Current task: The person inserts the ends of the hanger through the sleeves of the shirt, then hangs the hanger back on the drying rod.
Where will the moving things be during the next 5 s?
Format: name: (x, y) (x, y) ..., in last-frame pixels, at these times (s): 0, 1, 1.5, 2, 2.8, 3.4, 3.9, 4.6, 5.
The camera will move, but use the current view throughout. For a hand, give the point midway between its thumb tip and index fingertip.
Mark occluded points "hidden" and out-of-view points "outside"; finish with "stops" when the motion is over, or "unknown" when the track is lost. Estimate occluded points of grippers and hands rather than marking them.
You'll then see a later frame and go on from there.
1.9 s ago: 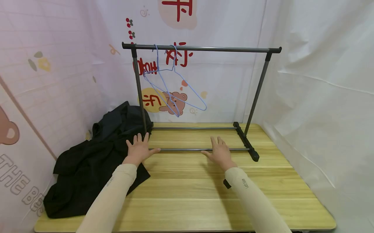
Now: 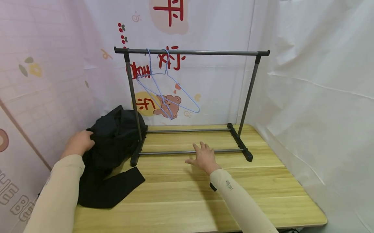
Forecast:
black buttoned shirt: hidden (175, 150) (183, 154) (188, 160) (185, 164) (190, 162) (193, 162) (183, 163) (186, 165)
right hand: (190, 153) (190, 150) (221, 130) (215, 129) (188, 147) (201, 140) (207, 137) (212, 139) (207, 141)

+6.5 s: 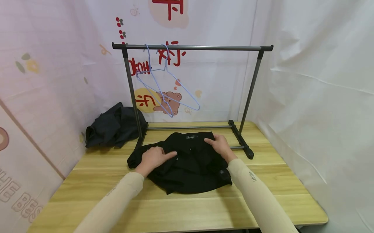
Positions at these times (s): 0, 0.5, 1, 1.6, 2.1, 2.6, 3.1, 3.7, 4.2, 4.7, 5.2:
light blue wire hanger: (167, 83) (167, 83) (167, 83) (167, 83) (167, 83) (167, 83) (167, 83) (167, 83) (166, 84) (169, 79) (179, 73)
left hand: (168, 158) (145, 136) (133, 152) (167, 139) (167, 145) (166, 147) (167, 148) stops
right hand: (206, 141) (207, 141) (201, 144) (202, 144) (201, 148) (202, 139) (199, 107) (188, 89) (185, 91) (191, 85) (202, 81)

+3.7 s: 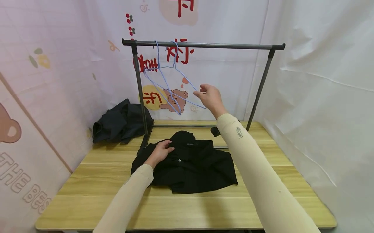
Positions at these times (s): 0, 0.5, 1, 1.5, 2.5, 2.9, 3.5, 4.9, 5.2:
light blue wire hanger: (175, 82) (175, 82) (177, 77) (188, 71) (217, 98) (221, 116) (217, 129) (191, 140) (188, 142)
left hand: (174, 146) (174, 147) (174, 147) (174, 148) (170, 141) (169, 138) (169, 136) (180, 135) (183, 134)
right hand: (197, 88) (194, 89) (200, 84) (211, 79) (246, 105) (252, 119) (249, 127) (218, 137) (213, 141)

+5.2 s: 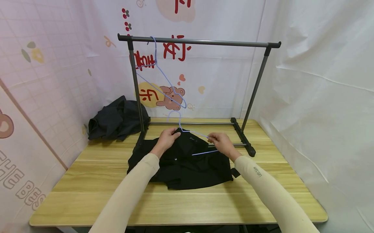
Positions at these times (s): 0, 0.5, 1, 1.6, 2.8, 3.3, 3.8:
black buttoned shirt: (182, 162) (183, 162) (182, 162) (185, 158) (187, 155) (185, 152) (183, 152)
light blue wire hanger: (185, 139) (189, 142) (193, 144) (204, 140) (211, 138) stops
left hand: (180, 131) (186, 132) (184, 138) (153, 140) (155, 152) (112, 132) (93, 133)
right hand: (209, 139) (192, 133) (191, 141) (204, 135) (213, 132) stops

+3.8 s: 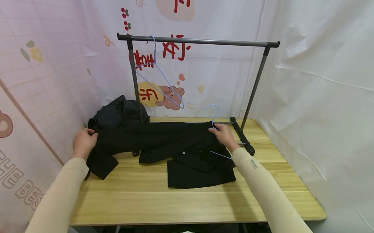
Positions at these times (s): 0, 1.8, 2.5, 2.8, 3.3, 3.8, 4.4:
black buttoned shirt: (182, 151) (184, 153) (185, 153) (186, 153) (186, 153) (187, 156) (189, 157)
light blue wire hanger: (210, 137) (211, 136) (210, 135) (208, 134) (206, 131) (200, 134) (198, 136)
left hand: (93, 133) (87, 148) (158, 125) (171, 121) (159, 134) (171, 127) (189, 131)
right hand: (212, 131) (212, 131) (210, 130) (207, 129) (204, 124) (199, 129) (197, 131)

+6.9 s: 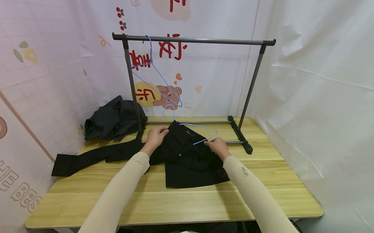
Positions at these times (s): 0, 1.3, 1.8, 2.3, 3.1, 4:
light blue wire hanger: (178, 132) (174, 126) (184, 130) (182, 130) (192, 130) (198, 128)
left hand: (168, 130) (166, 128) (177, 130) (173, 129) (174, 131) (148, 128)
right hand: (207, 145) (217, 130) (193, 133) (211, 128) (201, 130) (209, 127)

